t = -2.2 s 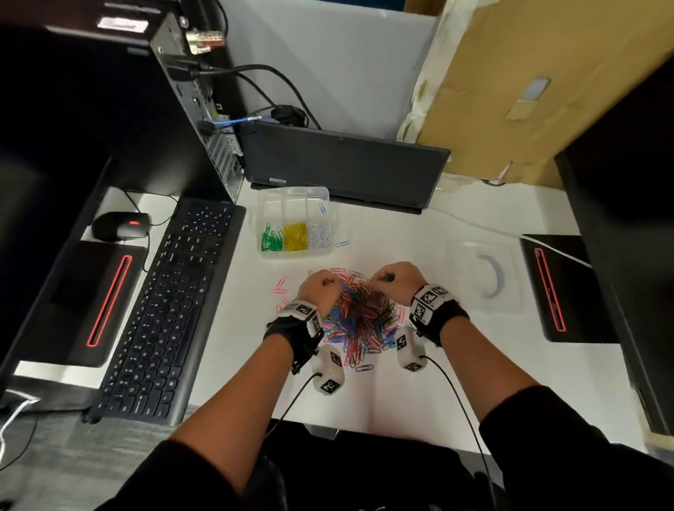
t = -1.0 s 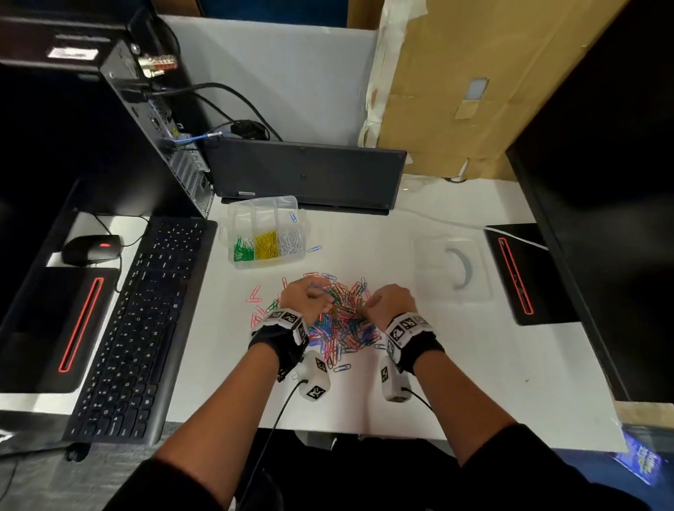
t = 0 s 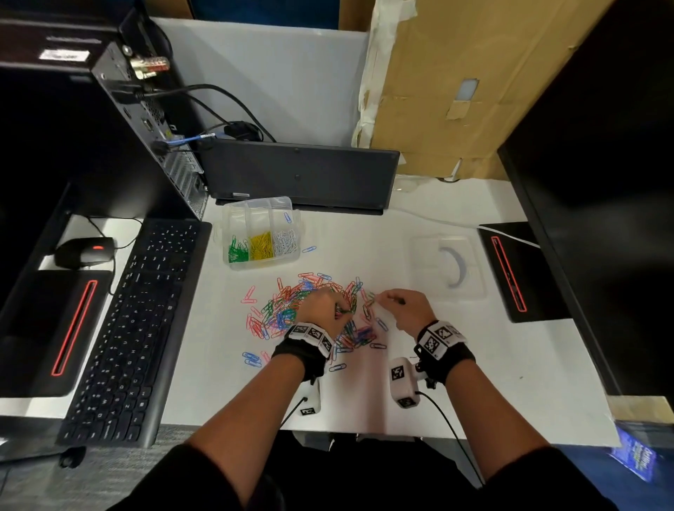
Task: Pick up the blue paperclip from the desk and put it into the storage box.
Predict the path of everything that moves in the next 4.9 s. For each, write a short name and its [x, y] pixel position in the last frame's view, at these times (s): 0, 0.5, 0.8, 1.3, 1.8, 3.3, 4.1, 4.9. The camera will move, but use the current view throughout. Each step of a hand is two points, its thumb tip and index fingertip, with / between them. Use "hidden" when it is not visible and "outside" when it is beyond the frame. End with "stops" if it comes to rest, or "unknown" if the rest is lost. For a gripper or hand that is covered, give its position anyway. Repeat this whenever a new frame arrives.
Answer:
bunch of green paperclips: [398, 300] [389, 311] [395, 311] hidden hidden [396, 289] [391, 304] hidden
left hand: [351, 312]/[347, 310] [327, 303]/[333, 306] [358, 305]/[355, 303] [359, 301]/[355, 305] [349, 295]/[342, 303] [346, 290]/[348, 304] [326, 291]/[341, 286] [348, 286]/[348, 289]
right hand: [378, 297]/[377, 301] [382, 298]/[378, 301] [389, 302]/[384, 305] [389, 314]/[394, 312] [375, 311]/[377, 303] [373, 294]/[381, 297] [372, 290]/[377, 293] [372, 276]/[371, 282]

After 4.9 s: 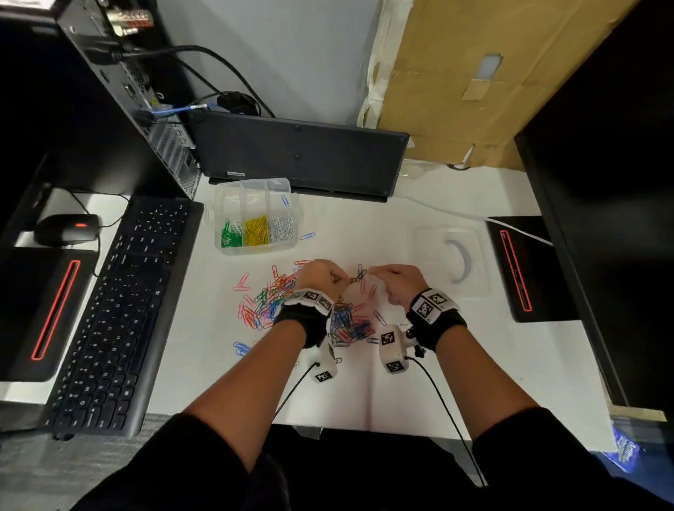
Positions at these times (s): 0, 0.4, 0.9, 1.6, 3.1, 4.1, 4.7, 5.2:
bunch of green paperclips: hidden hidden hidden [389, 278] [384, 309] [387, 319] [378, 320] [383, 302]
blue paperclip: [360, 274] [371, 273] [385, 272] hidden [385, 275] stops
left hand: [347, 278]/[346, 281] [325, 270]/[327, 271] [347, 283]/[344, 283] [343, 282]/[342, 282] [333, 325]/[333, 321] [338, 319]/[334, 318] [327, 290]/[322, 303] [313, 299]/[307, 316]
right hand: [373, 268]/[371, 274] [357, 267]/[362, 271] [386, 264]/[388, 269] [366, 280]/[368, 285] [360, 323]/[365, 319] [369, 305]/[367, 308] [366, 337]/[361, 331] [364, 306]/[365, 310]

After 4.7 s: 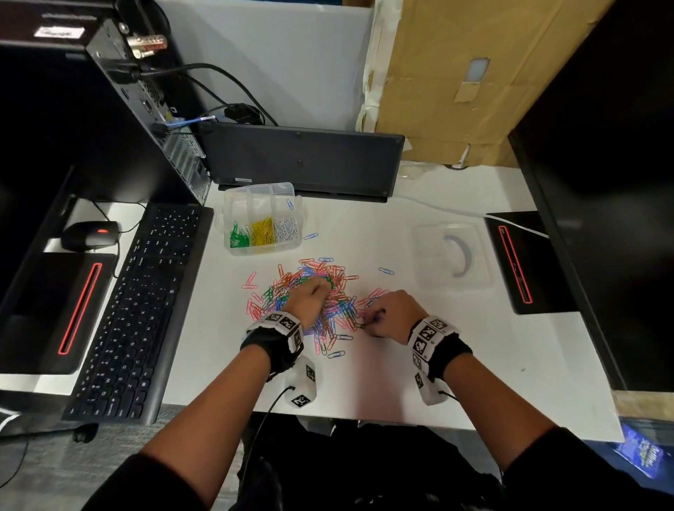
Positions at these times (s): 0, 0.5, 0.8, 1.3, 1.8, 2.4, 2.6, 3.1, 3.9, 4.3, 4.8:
bunch of green paperclips: [379, 313] [383, 295] [379, 308] [372, 300] [346, 306] hidden hidden hidden [325, 302] [319, 293] [313, 284]
left hand: [330, 285]/[325, 297] [316, 294]/[311, 310] [325, 326]/[312, 333] [312, 310]/[308, 318] [308, 308]/[307, 314] [305, 325]/[309, 322] [307, 320]/[308, 320] [302, 301]/[301, 305] [261, 288]/[257, 286] [271, 292]/[269, 297] [240, 285]/[248, 297]
right hand: [368, 330]/[363, 324] [365, 299]/[366, 303] [366, 297]/[357, 286] [363, 291]/[362, 289] [324, 308]/[322, 310] [314, 349]/[320, 340] [315, 346]/[321, 340] [324, 337]/[329, 338] [311, 285]/[301, 292] [303, 277]/[285, 281] [276, 292]/[273, 289]

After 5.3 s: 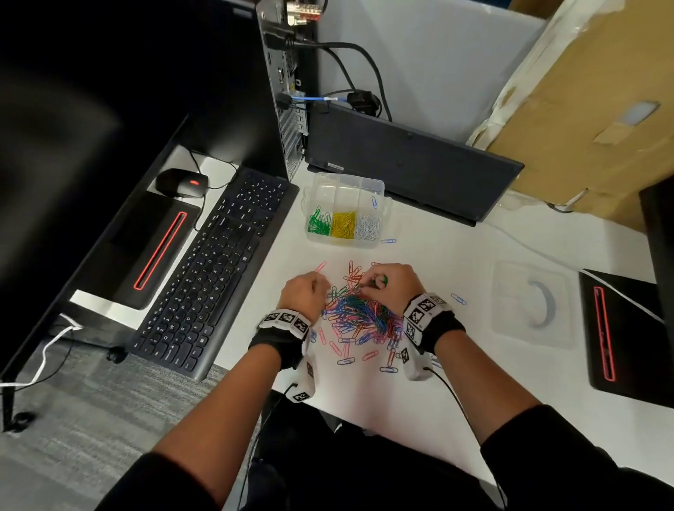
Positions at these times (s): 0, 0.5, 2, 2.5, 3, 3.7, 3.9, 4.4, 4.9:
bunch of green paperclips: [380, 281] hidden [366, 285] [383, 290] [380, 300] [381, 302] [381, 303] [382, 304] [354, 292]
left hand: [318, 279]/[328, 286] [340, 291]/[336, 301] [332, 278]/[348, 282] [345, 288]/[342, 286] [348, 285]/[347, 286] [327, 268]/[320, 286] [329, 280]/[332, 279] [317, 286]/[335, 280] [302, 287]/[320, 298]
right hand: [361, 290]/[362, 286] [367, 290]/[364, 294] [358, 286]/[353, 285] [365, 294]/[369, 302] [368, 286]/[356, 293] [359, 276]/[359, 283] [377, 274]/[366, 271] [360, 285]/[357, 287] [340, 304]/[342, 303]

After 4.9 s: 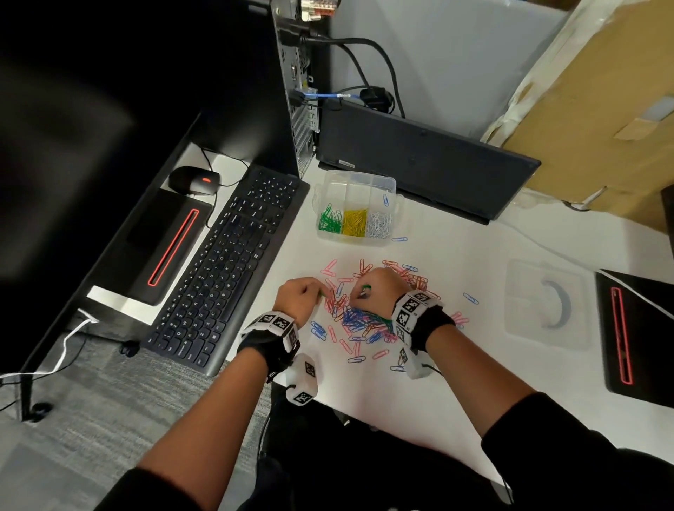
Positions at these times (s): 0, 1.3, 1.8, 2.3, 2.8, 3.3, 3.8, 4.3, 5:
bunch of green paperclips: [364, 291] [364, 210] [326, 220] hidden hidden hidden hidden hidden hidden
left hand: [312, 285]/[331, 296] [325, 223]/[332, 203] [314, 219]/[311, 215] [326, 206]/[334, 201] [305, 230]/[329, 224] [311, 210]/[330, 208] [299, 227]/[332, 203] [302, 232]/[323, 198] [381, 274]/[387, 266]
right hand: [351, 302]/[353, 301] [356, 210]/[356, 216] [333, 220]/[328, 215] [385, 214]/[373, 207] [424, 254]/[424, 243] [441, 245]/[454, 228] [429, 237]/[454, 219] [429, 238]/[454, 219] [408, 272]/[404, 270]

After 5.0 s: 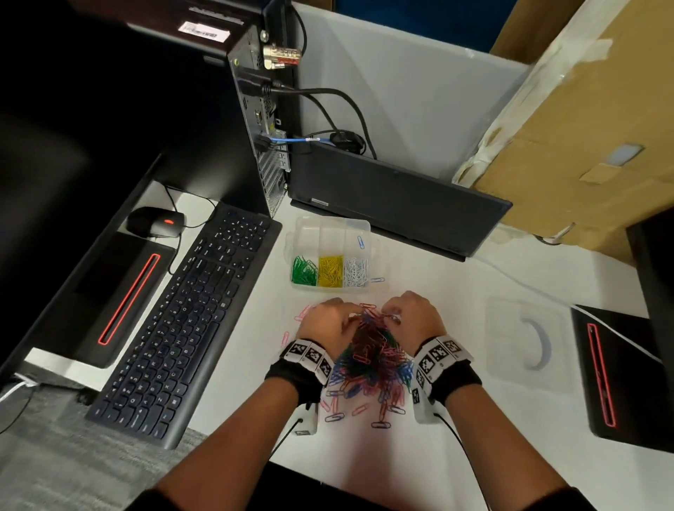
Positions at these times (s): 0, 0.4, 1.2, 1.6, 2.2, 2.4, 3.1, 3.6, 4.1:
left hand: [358, 321]/[364, 311] [376, 329]/[377, 317] [358, 331]/[361, 326] [378, 345]/[387, 345] [357, 341]/[363, 340] [352, 335]/[358, 340] [350, 350]/[349, 351] [339, 339]/[346, 326] [330, 336]/[330, 334]
right hand: [386, 317]/[382, 314] [393, 338]/[388, 338] [410, 340]/[401, 338] [412, 312]/[398, 321] [388, 337]/[389, 335] [371, 337]/[371, 329] [372, 329]/[368, 330] [383, 323]/[378, 327] [385, 323]/[385, 330]

